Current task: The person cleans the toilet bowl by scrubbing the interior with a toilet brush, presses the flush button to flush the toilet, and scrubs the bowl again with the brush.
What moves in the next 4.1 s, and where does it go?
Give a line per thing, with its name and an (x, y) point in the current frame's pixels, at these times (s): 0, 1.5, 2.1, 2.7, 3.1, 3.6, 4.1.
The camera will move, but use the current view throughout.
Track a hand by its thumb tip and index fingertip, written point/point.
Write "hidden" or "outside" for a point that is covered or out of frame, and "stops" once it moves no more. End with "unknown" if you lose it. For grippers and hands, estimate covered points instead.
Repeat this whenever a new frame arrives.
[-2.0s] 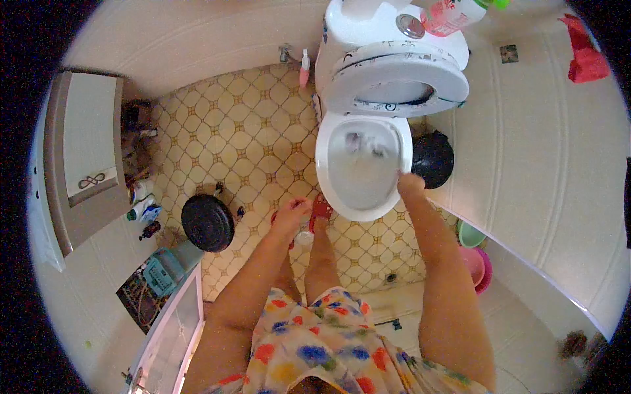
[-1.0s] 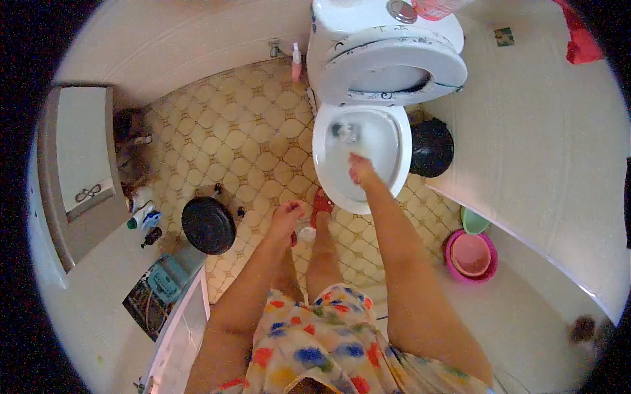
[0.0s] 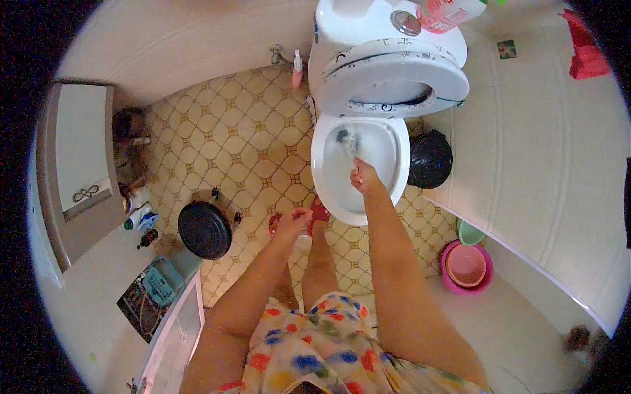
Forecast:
white toilet brush: (351, 153) (381, 166) (379, 161) (378, 167) (376, 169) (373, 166) (365, 156)
left hand: (310, 215)/(310, 214) (298, 238)/(298, 235) (297, 242)/(296, 240) (300, 230)/(301, 228) (294, 228)/(294, 227) (290, 227)/(291, 225) (286, 224)/(285, 223)
right hand: (355, 161)/(350, 162) (377, 187)/(378, 183) (386, 188)/(389, 183) (382, 183)/(377, 181) (373, 190)/(374, 189) (375, 185)/(365, 181) (361, 162)/(356, 159)

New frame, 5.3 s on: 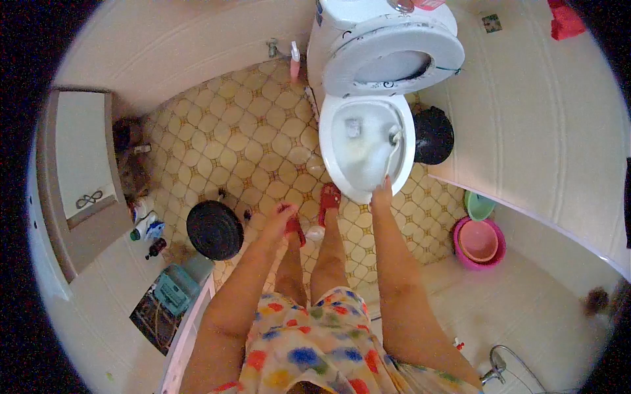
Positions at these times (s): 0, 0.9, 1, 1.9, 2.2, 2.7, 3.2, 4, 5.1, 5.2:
white toilet brush: (390, 158) (394, 166) (395, 156) (394, 160) (393, 150) (387, 146) (386, 172) (391, 144) (382, 166) (388, 156)
left hand: (295, 207)/(294, 207) (294, 211)/(294, 209) (294, 211)/(295, 210) (299, 210)/(299, 209) (292, 209)/(293, 208) (294, 208)/(294, 207) (296, 211)/(296, 210) (352, 174)/(349, 174) (309, 166)/(308, 165) (308, 162)/(307, 160)
right hand: (379, 188)/(388, 175) (389, 192)/(396, 183) (390, 179)/(397, 170) (387, 178)/(393, 173) (384, 174)/(389, 164) (387, 173)/(393, 164) (375, 188)/(376, 186) (381, 157)/(384, 157) (370, 174)/(376, 173) (375, 170)/(381, 168)

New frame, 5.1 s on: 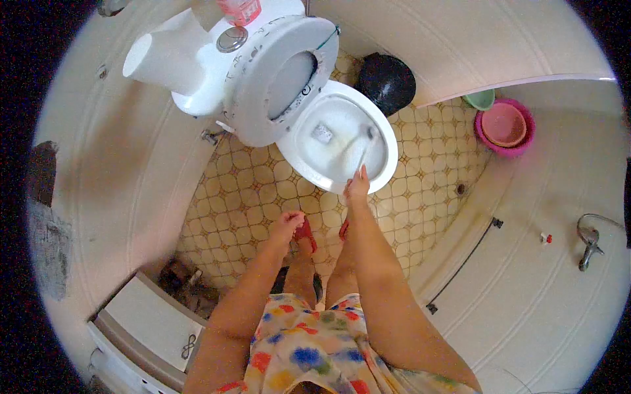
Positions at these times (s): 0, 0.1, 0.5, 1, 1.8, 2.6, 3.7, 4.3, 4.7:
white toilet brush: (363, 156) (360, 143) (366, 155) (365, 150) (368, 153) (372, 161) (361, 136) (353, 130) (324, 143)
left hand: (303, 218)/(302, 216) (300, 215)/(299, 212) (304, 212)/(304, 211) (309, 209)/(308, 207) (314, 208)/(314, 208) (305, 209)/(304, 208) (313, 206)/(313, 205) (310, 202)/(308, 202) (331, 203)/(330, 203)
right hand: (358, 171)/(364, 164) (359, 165)/(364, 157) (358, 174)/(365, 167) (361, 171)/(366, 163) (361, 173)/(366, 167) (361, 185)/(367, 178) (363, 158)/(364, 152) (353, 150)/(355, 143) (332, 168)/(330, 158)

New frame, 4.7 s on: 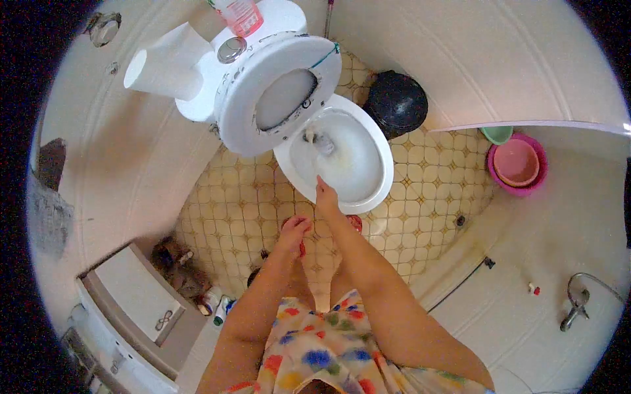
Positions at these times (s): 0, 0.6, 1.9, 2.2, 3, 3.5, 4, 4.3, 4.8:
white toilet brush: (315, 160) (323, 174) (345, 182) (333, 171) (371, 179) (366, 182) (330, 171) (386, 179) (368, 180)
left hand: (309, 220)/(308, 220) (318, 228)/(318, 227) (329, 220)/(329, 219) (337, 206)/(336, 206) (365, 206)/(362, 208) (362, 200)/(361, 202) (363, 203)/(361, 203) (365, 213)/(363, 214) (363, 210)/(361, 212)
right hand: (319, 185)/(319, 175) (345, 192)/(337, 184) (374, 185)/(362, 181) (364, 177)/(353, 174) (396, 172)/(383, 174) (389, 175)/(377, 175) (360, 184)/(346, 178) (404, 169)/(395, 168) (393, 168)/(382, 171)

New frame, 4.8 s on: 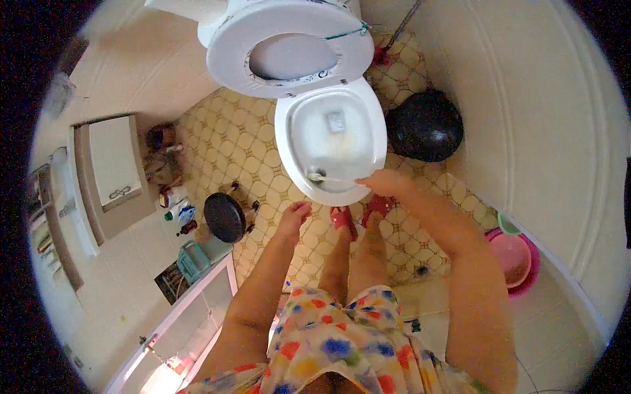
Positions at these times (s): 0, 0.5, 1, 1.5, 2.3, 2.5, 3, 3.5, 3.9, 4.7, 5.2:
white toilet brush: (337, 179) (330, 171) (323, 165) (339, 158) (324, 175) (308, 155) (315, 167) (339, 179) (350, 178) (361, 163) (357, 160)
left hand: (309, 204)/(308, 205) (309, 202)/(310, 201) (308, 195)/(309, 195) (307, 201)/(308, 200) (304, 204)/(305, 203) (303, 203)/(303, 203) (299, 203)/(300, 202) (298, 206)/(299, 204) (295, 200)/(297, 201) (305, 205)/(307, 205) (310, 208)/(311, 207)
right hand: (369, 184)/(358, 180) (363, 182)/(351, 176) (354, 174)/(343, 168) (362, 182)/(359, 171) (350, 187)/(344, 181) (328, 175)/(324, 171) (337, 182)/(332, 181) (364, 174)/(359, 173) (366, 167)/(366, 167) (383, 139)/(384, 139) (376, 139)/(378, 140)

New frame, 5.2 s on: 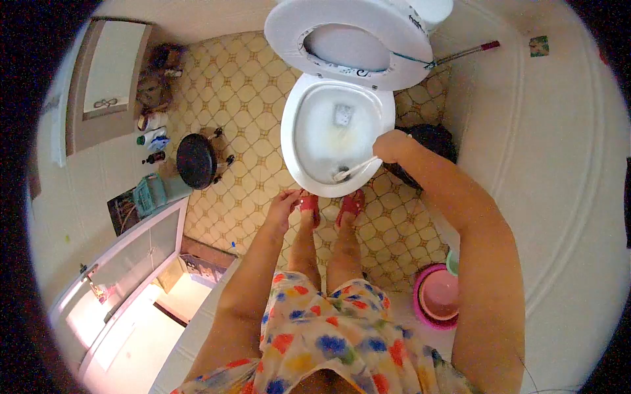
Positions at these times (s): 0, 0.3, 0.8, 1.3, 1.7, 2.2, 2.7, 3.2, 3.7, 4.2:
white toilet brush: (358, 166) (331, 176) (330, 175) (312, 148) (311, 140) (309, 138) (306, 137) (306, 135) (317, 127) (343, 129)
left hand: (297, 192)/(298, 191) (297, 193)/(297, 192) (300, 191)/(301, 191) (291, 192)/(292, 192) (285, 193)/(287, 192) (270, 187)/(271, 185) (266, 182)/(269, 178) (263, 185)/(264, 182) (259, 187)/(261, 186) (262, 192)/(263, 189)
right hand: (383, 156)/(385, 156) (362, 182)/(355, 179) (358, 188)/(353, 180) (328, 179)/(327, 166) (328, 174)/(327, 159) (321, 169)/(325, 159) (316, 169)/(321, 159) (308, 165)/(315, 154) (314, 148)/(321, 138) (329, 146)/(333, 138)

